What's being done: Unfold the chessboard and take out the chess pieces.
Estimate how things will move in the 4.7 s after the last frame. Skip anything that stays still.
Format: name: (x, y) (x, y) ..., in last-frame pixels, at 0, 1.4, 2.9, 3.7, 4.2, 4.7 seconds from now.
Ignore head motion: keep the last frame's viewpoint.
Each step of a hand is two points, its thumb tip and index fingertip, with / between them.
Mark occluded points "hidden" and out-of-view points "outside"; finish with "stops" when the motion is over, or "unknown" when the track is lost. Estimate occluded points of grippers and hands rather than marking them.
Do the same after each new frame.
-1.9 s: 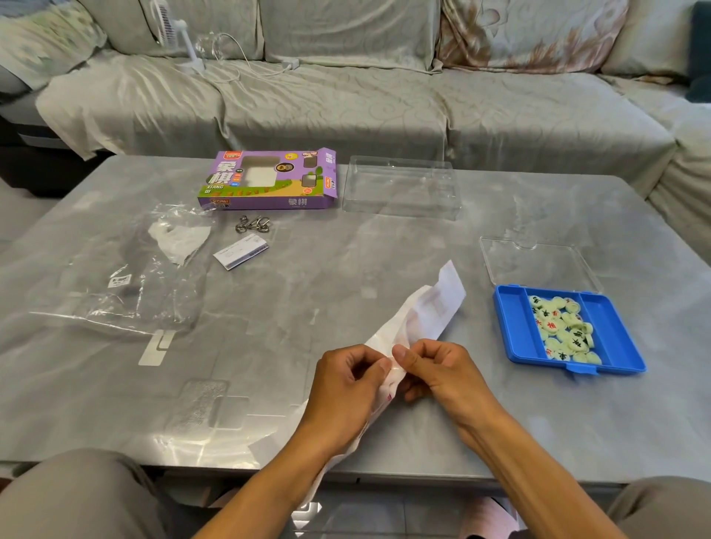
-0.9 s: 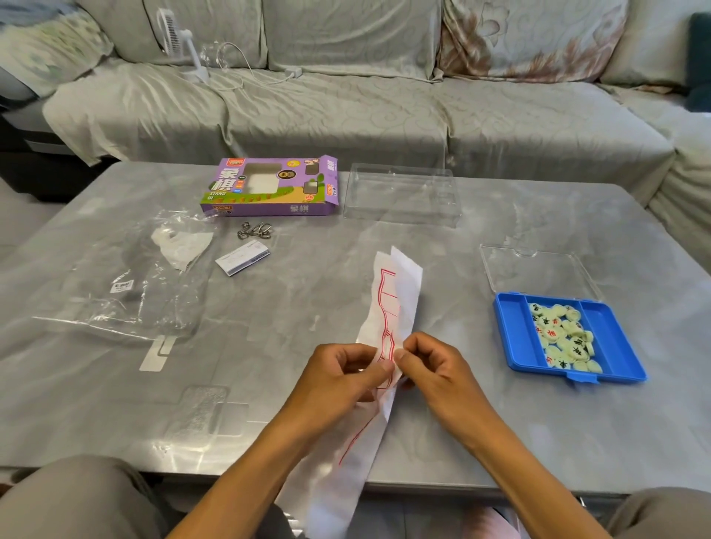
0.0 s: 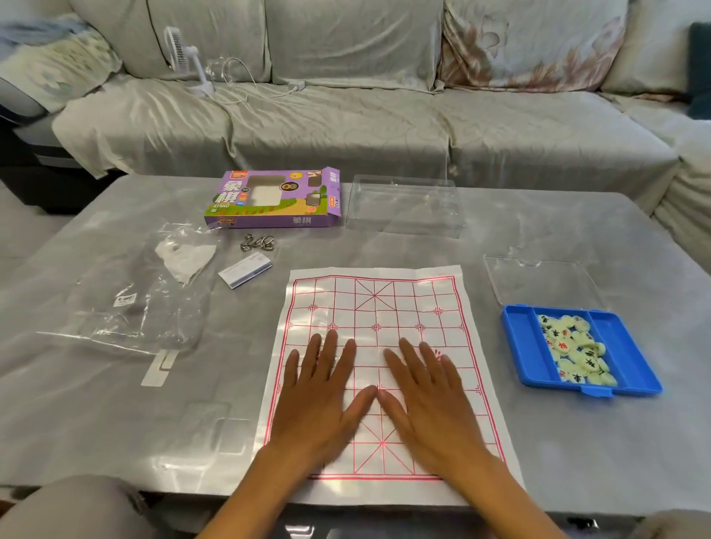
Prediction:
white chessboard sheet with red grid: (378, 369) (387, 358) (380, 346) stops
blue plastic case with clear lid: (579, 349) (579, 349) (579, 349) (579, 349) (604, 340) (592, 334)
round chess piece with black character: hidden hidden (468, 383) (519, 380) (502, 389) (502, 389)
round chess piece with red character: hidden hidden (483, 385) (533, 383) (511, 385) (511, 385)
left hand: (376, 395)/(354, 335) (338, 396)/(331, 342) (336, 394)/(331, 347) (413, 405)/(405, 350) (417, 405)/(407, 351) (433, 404)/(406, 357)
right hand: (376, 390)/(388, 351) (431, 378)/(433, 341) (462, 382)/(461, 367) (508, 384)/(507, 371) (598, 378)/(602, 374) (595, 348)/(595, 331)

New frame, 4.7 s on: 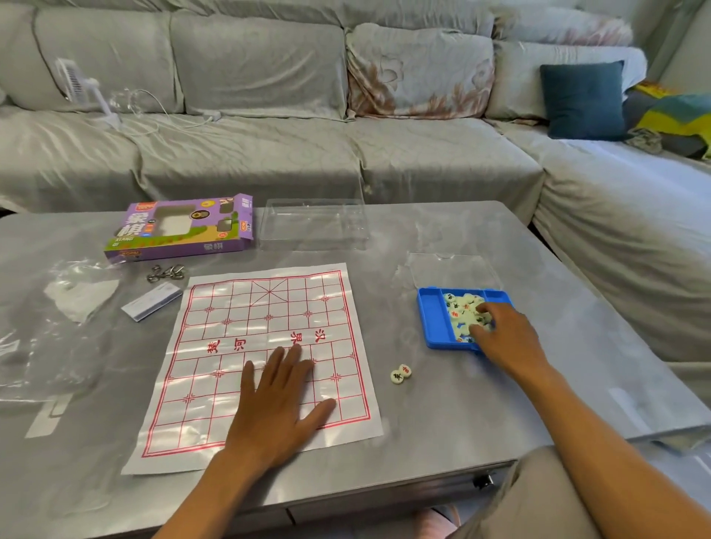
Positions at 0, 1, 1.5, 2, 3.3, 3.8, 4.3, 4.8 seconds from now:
round pale green chess piece: hidden (475, 303) (388, 358) stops
right hand: (470, 329)/(472, 315) (468, 305)/(468, 302) (472, 323)/(471, 310) (456, 335)/(451, 321) (426, 308)/(416, 311) (453, 328)/(446, 301) (470, 318)/(458, 301) (486, 308)/(477, 305)

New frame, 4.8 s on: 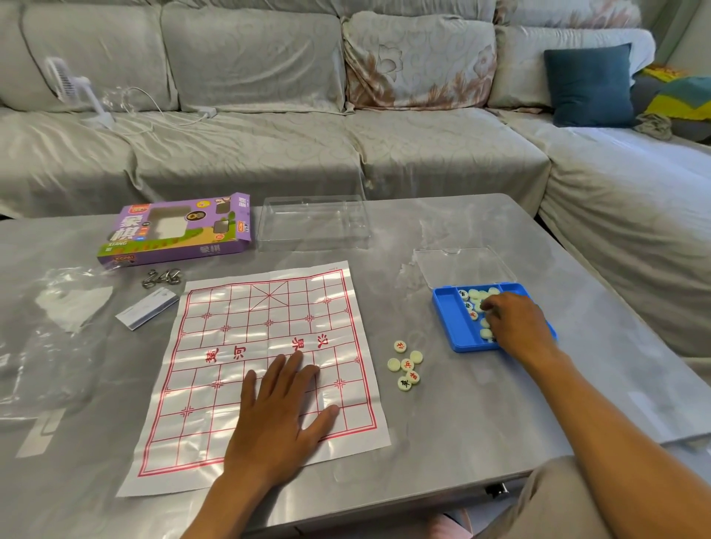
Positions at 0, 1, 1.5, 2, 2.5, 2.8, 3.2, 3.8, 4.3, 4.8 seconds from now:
round pale green chess piece: hidden hidden hidden (438, 330) (412, 342) stops
round chess piece with black character: hidden hidden hidden hidden hidden hidden hidden hidden (493, 310) (417, 321)
right hand: (496, 308)/(486, 305) (483, 327)/(478, 310) (488, 322)/(476, 316) (429, 319)/(429, 316) (509, 336)/(502, 325) (494, 330)/(493, 314) (473, 327)/(488, 310) (484, 321)/(489, 309) (494, 312)/(491, 303) (416, 327)/(414, 318)

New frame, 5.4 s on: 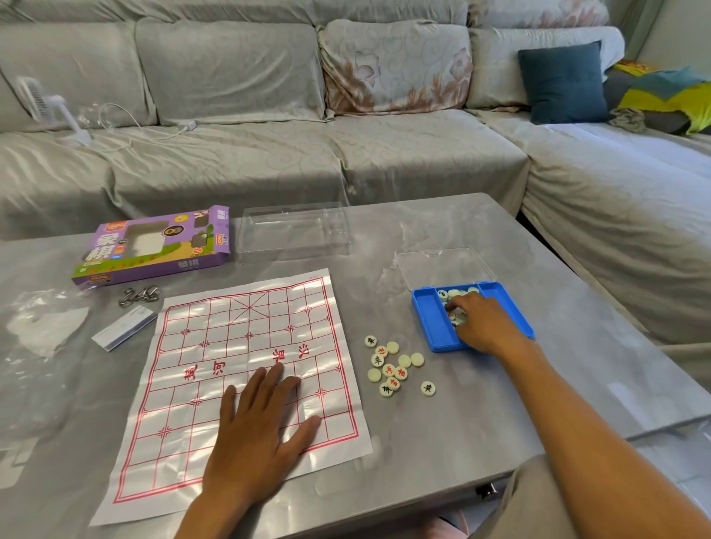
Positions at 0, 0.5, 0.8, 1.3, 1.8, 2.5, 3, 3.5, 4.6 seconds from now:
right hand: (460, 327)/(447, 305) (469, 320)/(460, 319) (454, 307)/(449, 303) (429, 304)/(417, 299) (455, 323)/(442, 302) (467, 308)/(465, 306) (457, 325)/(448, 306) (448, 307)/(442, 300) (456, 325)/(447, 306)

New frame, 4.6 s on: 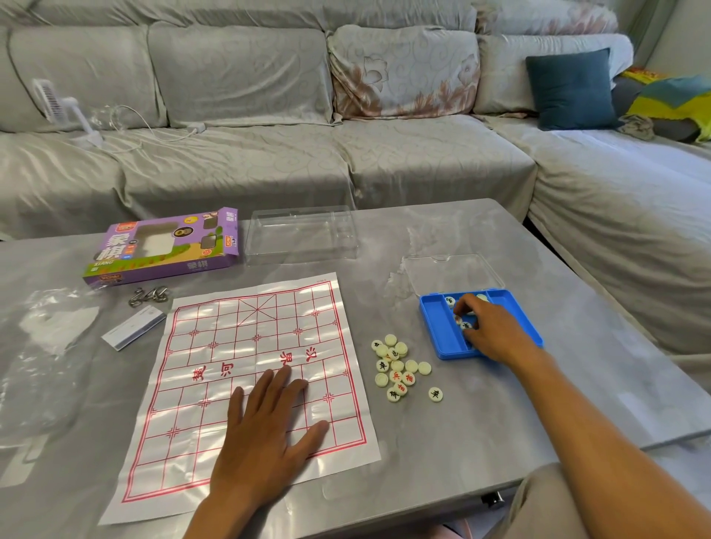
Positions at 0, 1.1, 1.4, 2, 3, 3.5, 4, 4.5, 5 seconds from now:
right hand: (463, 331)/(454, 311) (440, 306)/(434, 306) (461, 317)/(453, 304) (474, 320)/(464, 313) (473, 314)/(466, 312) (460, 318)/(451, 307) (460, 308)/(455, 305) (443, 302)/(437, 298) (472, 326)/(462, 319)

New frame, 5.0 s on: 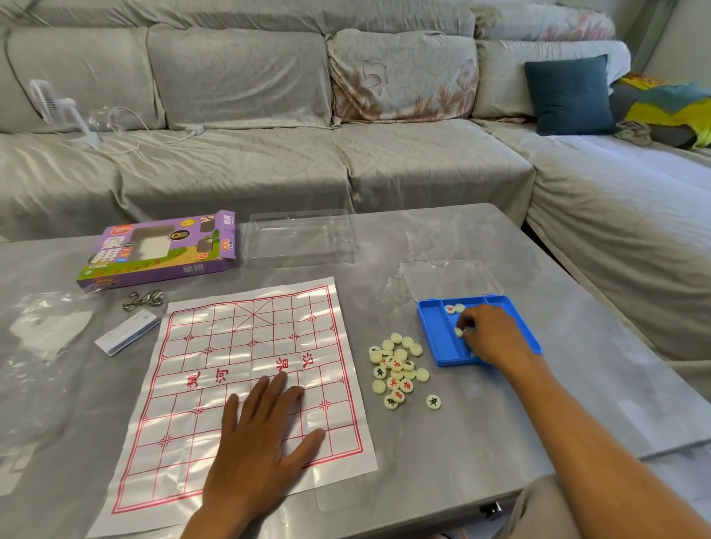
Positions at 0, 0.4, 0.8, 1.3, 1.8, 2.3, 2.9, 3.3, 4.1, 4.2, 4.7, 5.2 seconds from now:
left hand: (324, 427)/(305, 390) (323, 426)/(304, 389) (322, 429)/(304, 380) (323, 428)/(304, 386) (324, 427)/(304, 384) (324, 427)/(305, 392) (324, 426)/(306, 384) (322, 430)/(305, 376) stops
right hand: (470, 332)/(460, 325) (460, 331)/(450, 315) (463, 332)/(458, 319) (400, 348)/(395, 335) (496, 347)/(484, 330) (470, 319)/(463, 303) (448, 323)/(444, 325) (390, 350)/(392, 348) (479, 340)/(472, 318) (477, 335)/(472, 319) (473, 319)/(471, 318) (457, 312)/(457, 308)

